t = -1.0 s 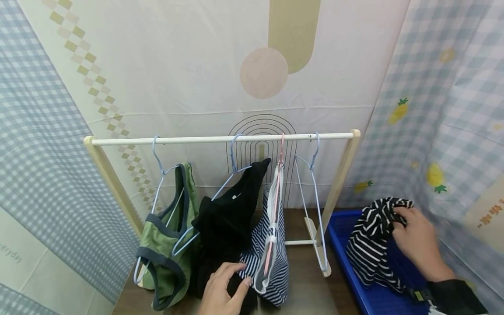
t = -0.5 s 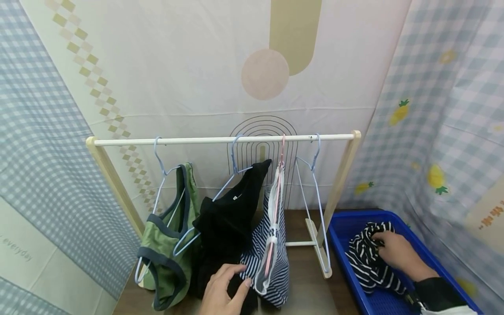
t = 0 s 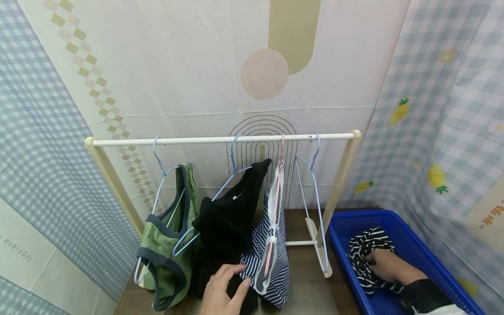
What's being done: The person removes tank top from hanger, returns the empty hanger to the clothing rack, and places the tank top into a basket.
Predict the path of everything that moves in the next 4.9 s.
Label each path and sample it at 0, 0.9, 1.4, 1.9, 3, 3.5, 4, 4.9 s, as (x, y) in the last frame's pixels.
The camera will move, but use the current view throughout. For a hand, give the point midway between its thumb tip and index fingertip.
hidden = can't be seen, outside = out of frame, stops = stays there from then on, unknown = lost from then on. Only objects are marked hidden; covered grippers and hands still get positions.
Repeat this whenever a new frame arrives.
left hand: (252, 273) (249, 272) (251, 273) (252, 272) (252, 258) (258, 253) (261, 234) (276, 213)
right hand: (368, 265) (365, 271) (363, 271) (364, 264) (312, 266) (302, 274) (305, 276) (305, 278)

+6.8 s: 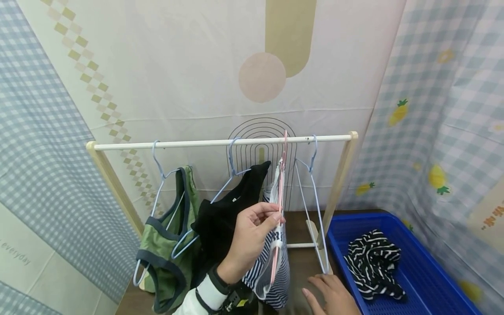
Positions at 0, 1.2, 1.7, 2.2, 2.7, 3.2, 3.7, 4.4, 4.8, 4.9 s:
navy and white striped tank top: (272, 256) (270, 259) (270, 266) (272, 269) stops
pink hanger: (280, 210) (277, 222) (278, 234) (281, 239) (278, 240) (278, 241) (278, 242) (284, 244) stops
left hand: (283, 212) (282, 227) (285, 247) (289, 252) (284, 252) (285, 253) (285, 256) (291, 260) stops
right hand: (306, 284) (304, 285) (304, 285) (307, 285) (306, 283) (301, 286) (297, 281) (292, 286) stops

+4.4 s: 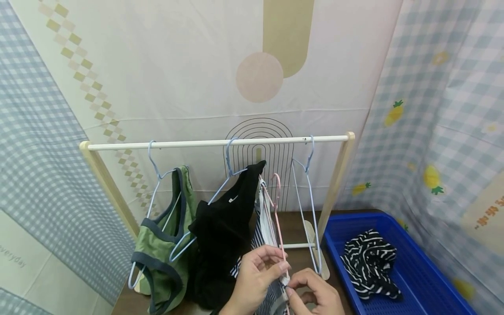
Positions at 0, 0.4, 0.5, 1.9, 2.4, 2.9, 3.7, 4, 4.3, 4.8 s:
navy and white striped tank top: (269, 273) (269, 273) (269, 272) (274, 274) (275, 274) (281, 268) (274, 251) stops
pink hanger: (281, 245) (281, 245) (281, 245) (280, 243) (279, 242) (276, 246) (276, 250) (277, 249) (276, 251) (274, 253)
left hand: (289, 261) (288, 261) (289, 261) (288, 252) (286, 251) (282, 254) (279, 268) (278, 268) (277, 271) (275, 274)

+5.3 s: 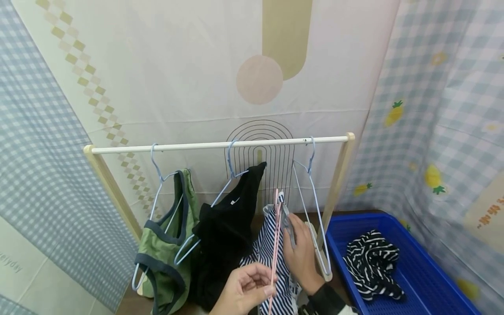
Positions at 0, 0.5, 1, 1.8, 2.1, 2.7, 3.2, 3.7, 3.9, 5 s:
navy and white striped tank top: (272, 256) (270, 257) (271, 257) (276, 257) (276, 266) (275, 267) (275, 268) (276, 268) (276, 269) (270, 274)
pink hanger: (275, 257) (274, 257) (273, 258) (266, 255) (266, 249) (267, 246) (267, 243) (270, 242) (271, 239) (279, 216)
left hand: (275, 281) (274, 284) (271, 284) (264, 282) (264, 276) (266, 270) (267, 267) (270, 265) (272, 264) (284, 225)
right hand: (289, 222) (284, 215) (289, 206) (290, 212) (287, 234) (282, 276) stops

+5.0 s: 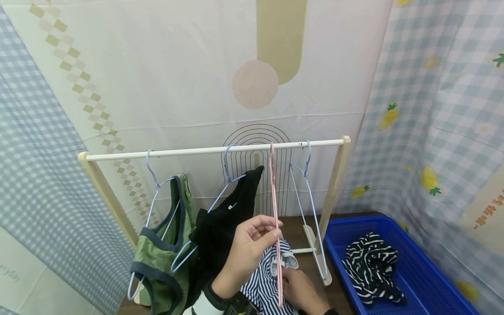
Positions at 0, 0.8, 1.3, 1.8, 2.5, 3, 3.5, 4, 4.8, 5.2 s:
navy and white striped tank top: (269, 279) (268, 279) (269, 279) (269, 279) (270, 280) (271, 280) (271, 279) (270, 273) (273, 270) (275, 268)
pink hanger: (276, 220) (279, 207) (280, 216) stops
left hand: (282, 229) (286, 212) (286, 218) (284, 220) (287, 226) (289, 230) (288, 232) (271, 232) (272, 256) (276, 262)

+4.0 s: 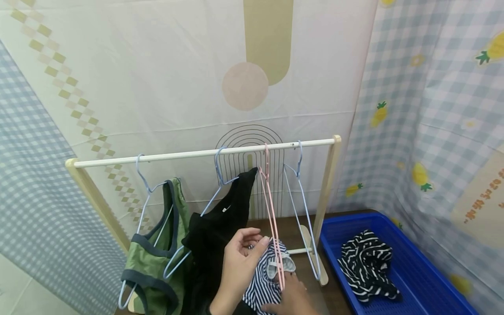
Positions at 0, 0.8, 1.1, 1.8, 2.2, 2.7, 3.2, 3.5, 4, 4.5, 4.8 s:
navy and white striped tank top: (267, 275) (270, 272) (271, 270) (273, 269) (288, 266) (311, 264) (347, 240) (363, 232) (384, 221) (386, 222) (386, 225)
left hand: (266, 234) (267, 258) (271, 264) (267, 264) (263, 262) (260, 265) (255, 264) (252, 263) (249, 264) stops
right hand: (270, 288) (279, 289) (279, 288) (285, 284) (304, 271) (334, 258) (379, 244) (398, 240) (419, 226) stops

